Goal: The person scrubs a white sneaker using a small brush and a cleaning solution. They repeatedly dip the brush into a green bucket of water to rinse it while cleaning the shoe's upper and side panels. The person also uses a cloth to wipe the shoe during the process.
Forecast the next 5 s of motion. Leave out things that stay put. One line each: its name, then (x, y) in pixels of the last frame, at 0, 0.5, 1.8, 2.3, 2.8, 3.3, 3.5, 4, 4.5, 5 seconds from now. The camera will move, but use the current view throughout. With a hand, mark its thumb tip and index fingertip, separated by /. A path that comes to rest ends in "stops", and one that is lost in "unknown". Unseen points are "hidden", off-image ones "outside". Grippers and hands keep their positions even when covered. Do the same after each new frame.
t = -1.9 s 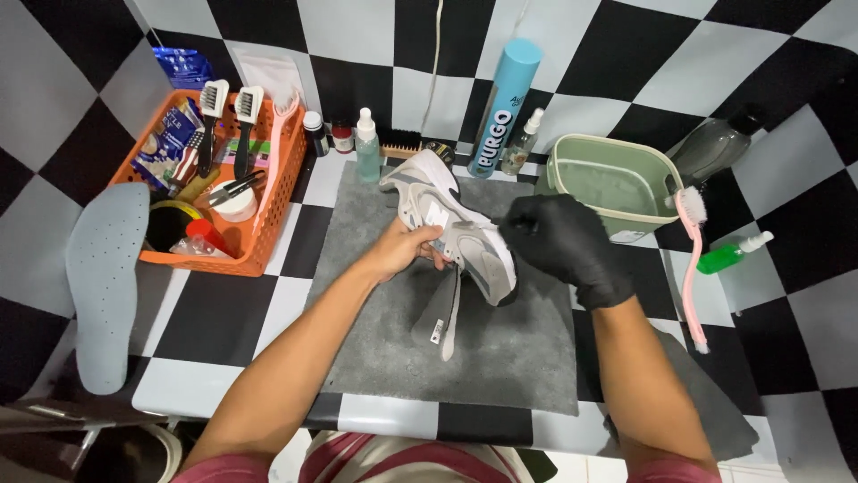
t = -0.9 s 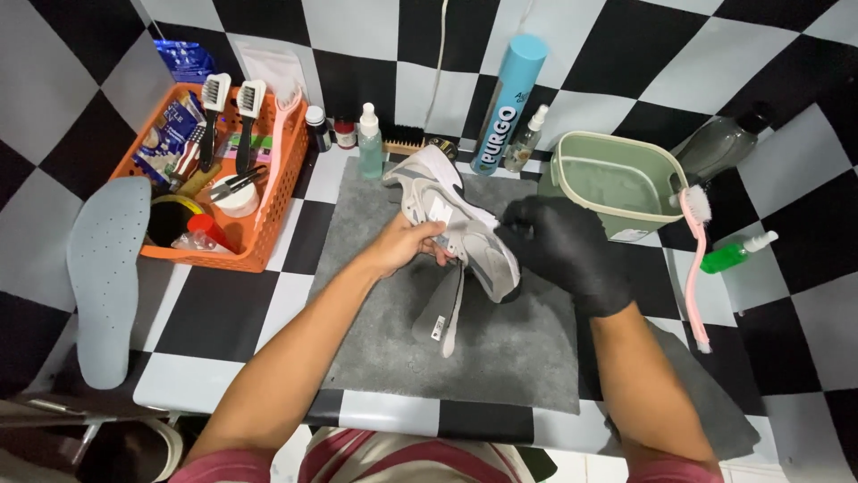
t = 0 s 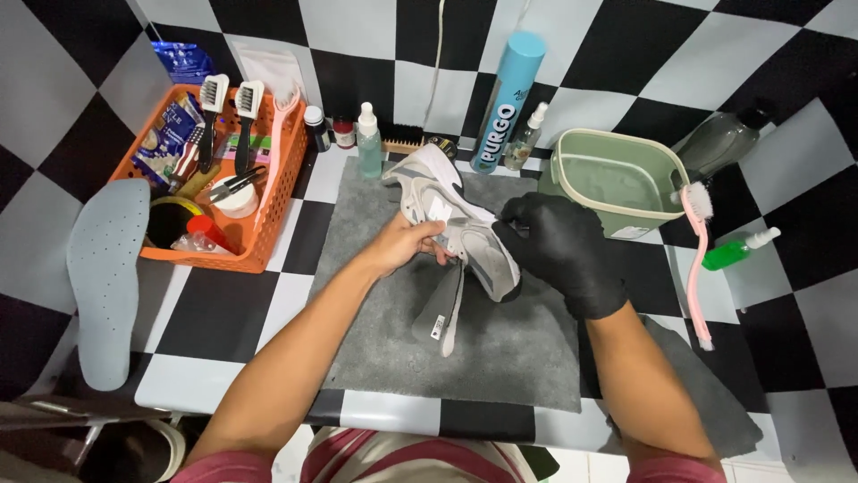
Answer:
grey and white sneaker: (456, 223) (456, 222) (455, 224) (455, 223) (454, 223) (455, 222) (453, 223) (458, 220) (445, 205) (426, 224)
small clear toothbrush: (493, 223) (500, 219) (490, 245) (495, 218) (504, 223) (497, 217) (493, 254) (515, 198) (520, 158) (497, 197)
left hand: (445, 226)/(450, 221) (445, 226)/(451, 224) (444, 227)/(451, 223) (445, 225)/(452, 223) (444, 225)/(451, 226) (444, 225)/(448, 222) (444, 225)/(451, 221) (450, 225)/(462, 227) (455, 220)/(467, 222) (457, 251)/(454, 237)
right hand: (498, 230)/(502, 223) (499, 228)/(503, 221) (503, 243)/(501, 233) (503, 228)/(504, 221) (515, 231)/(514, 221) (512, 226)/(506, 217) (512, 262)/(499, 256) (525, 208)/(530, 195) (546, 174)/(537, 156) (514, 207)/(508, 191)

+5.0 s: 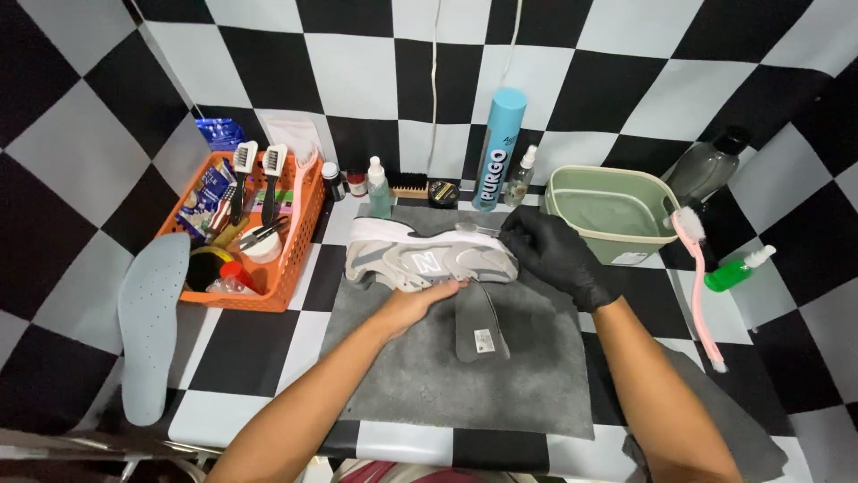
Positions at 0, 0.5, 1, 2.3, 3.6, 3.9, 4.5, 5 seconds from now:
small clear toothbrush: (491, 231) (481, 222) (485, 253) (483, 260) (494, 259) (482, 256) (481, 262) (489, 236)
left hand: (459, 282)/(457, 271) (480, 300)/(471, 266) (483, 290)/(470, 279) (477, 271)/(474, 270) (470, 276)/(456, 288) (482, 292)/(473, 267) (493, 290)/(482, 296) (461, 295)/(467, 292)
right hand: (506, 239)/(500, 225) (494, 227)/(491, 222) (487, 241)/(509, 248) (492, 232)/(505, 248) (503, 229)/(513, 244) (493, 233)/(508, 249) (491, 230)/(505, 245) (497, 243)/(501, 229)

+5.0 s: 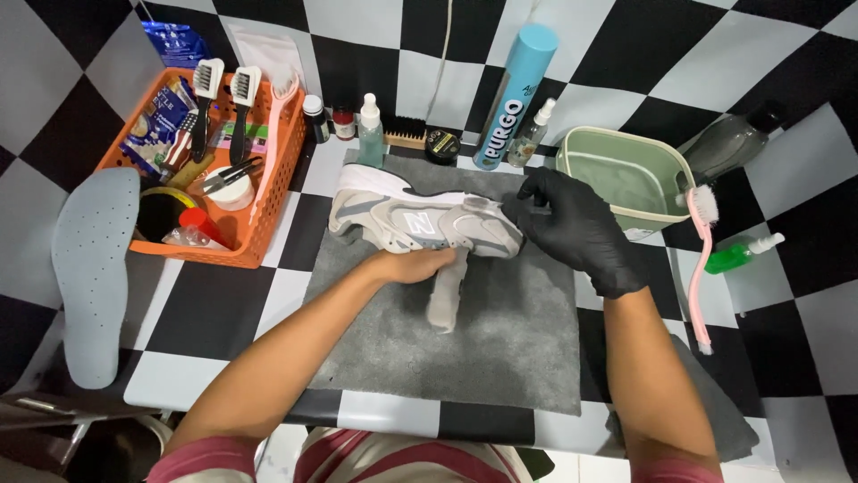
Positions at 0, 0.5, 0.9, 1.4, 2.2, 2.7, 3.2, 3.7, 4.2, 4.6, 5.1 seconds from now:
grey and white sneaker: (422, 217) (425, 229) (439, 249) (442, 256) (450, 255) (500, 207) (453, 238) (443, 246) (451, 250) (450, 241) (451, 242)
small clear toothbrush: (504, 205) (493, 210) (499, 202) (495, 203) (479, 239) (529, 191) (485, 228) (483, 202) (485, 226) stops
left hand: (455, 261)/(460, 256) (435, 273)/(424, 274) (459, 287)/(435, 299) (435, 297)/(420, 305) (382, 219)/(400, 237) (372, 194)/(356, 172) (393, 185)/(402, 191) (440, 209)/(427, 195) (457, 221)/(448, 196) (443, 211)/(441, 235) (437, 207)/(432, 243)
right hand: (514, 214)/(519, 198) (507, 212)/(502, 203) (512, 200)/(511, 193) (504, 208)/(502, 195) (449, 252)/(460, 235) (499, 210)/(517, 194) (461, 236)/(473, 220) (499, 211)/(488, 205) (501, 226)/(502, 227) (480, 223)/(502, 226) (479, 215)/(493, 227)

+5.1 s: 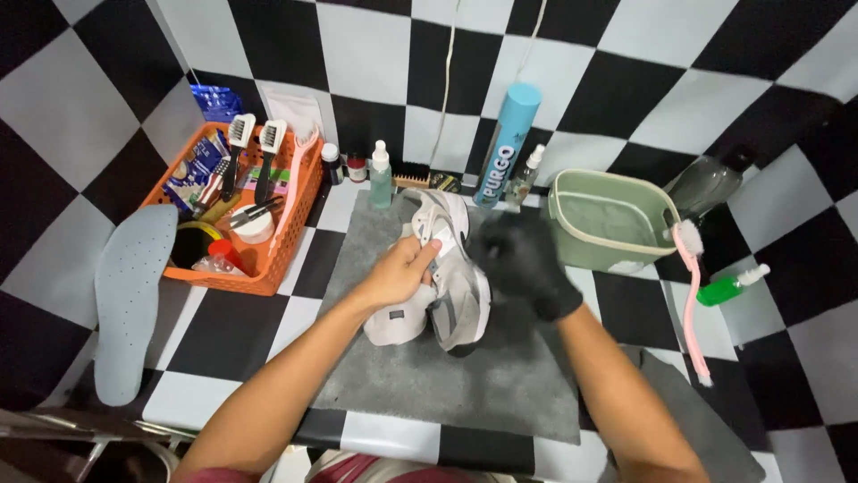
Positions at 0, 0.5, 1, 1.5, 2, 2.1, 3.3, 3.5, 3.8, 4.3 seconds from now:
right hand: (472, 241)/(485, 252) (480, 231)/(494, 239) (477, 231)/(489, 237) (462, 249)/(478, 256) (474, 243)/(486, 253) (472, 244)/(484, 254) (481, 232)/(494, 242) (460, 257)/(480, 262) (465, 251)/(486, 255) (462, 263)/(475, 265)

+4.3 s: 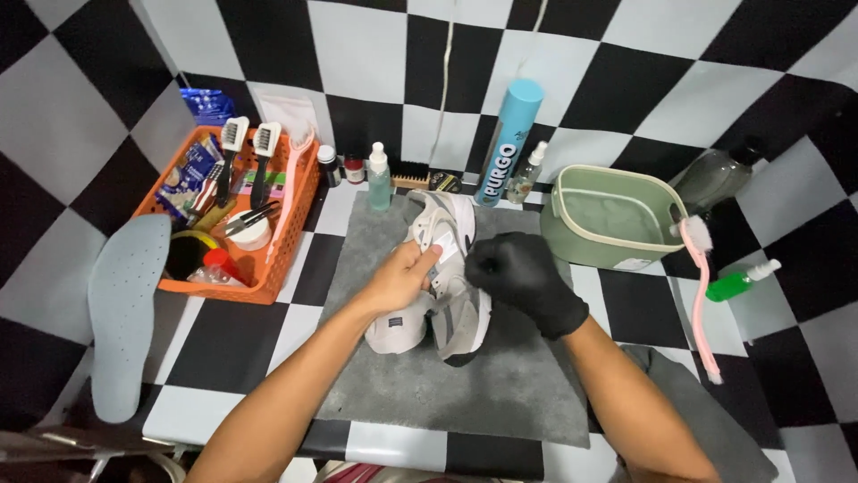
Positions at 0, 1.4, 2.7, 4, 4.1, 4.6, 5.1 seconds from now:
small clear toothbrush: hidden hidden (474, 263) (598, 177) (607, 171) (638, 179) (672, 189)
right hand: (465, 269)/(479, 271) (473, 270)/(479, 271) (494, 243)/(503, 256) (593, 180)/(599, 203) (627, 189)/(636, 197) (614, 218)/(610, 211) (708, 212)/(689, 186)

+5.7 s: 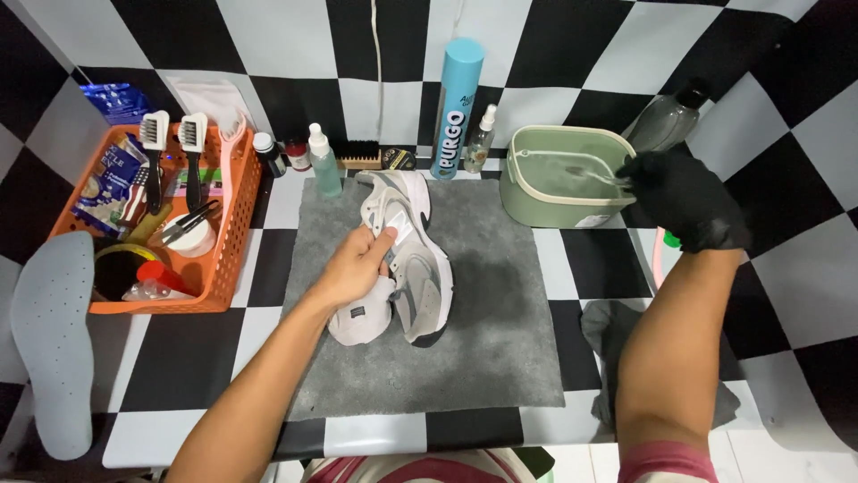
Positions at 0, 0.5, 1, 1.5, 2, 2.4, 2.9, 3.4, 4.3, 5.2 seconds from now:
small clear toothbrush: (603, 177) (569, 166) (550, 182) (548, 184) (571, 181) (623, 165) (611, 197) (616, 188) (517, 181) (437, 251)
left hand: (394, 229)/(374, 271) (391, 228)/(388, 273) (389, 230)/(387, 271) (389, 230)/(388, 274) (389, 230)/(387, 273) (394, 230)/(373, 267) (395, 229)/(377, 275) (396, 231)/(377, 277) (392, 233)/(379, 272) (394, 232)/(394, 269)
right hand: (633, 176)/(620, 172) (569, 193)/(579, 180) (547, 208)/(569, 197) (548, 209)/(570, 193) (585, 178)/(590, 175) (649, 170)/(639, 170) (634, 219)/(624, 203) (631, 214)/(622, 212) (541, 179)/(552, 189) (449, 254)/(448, 248)

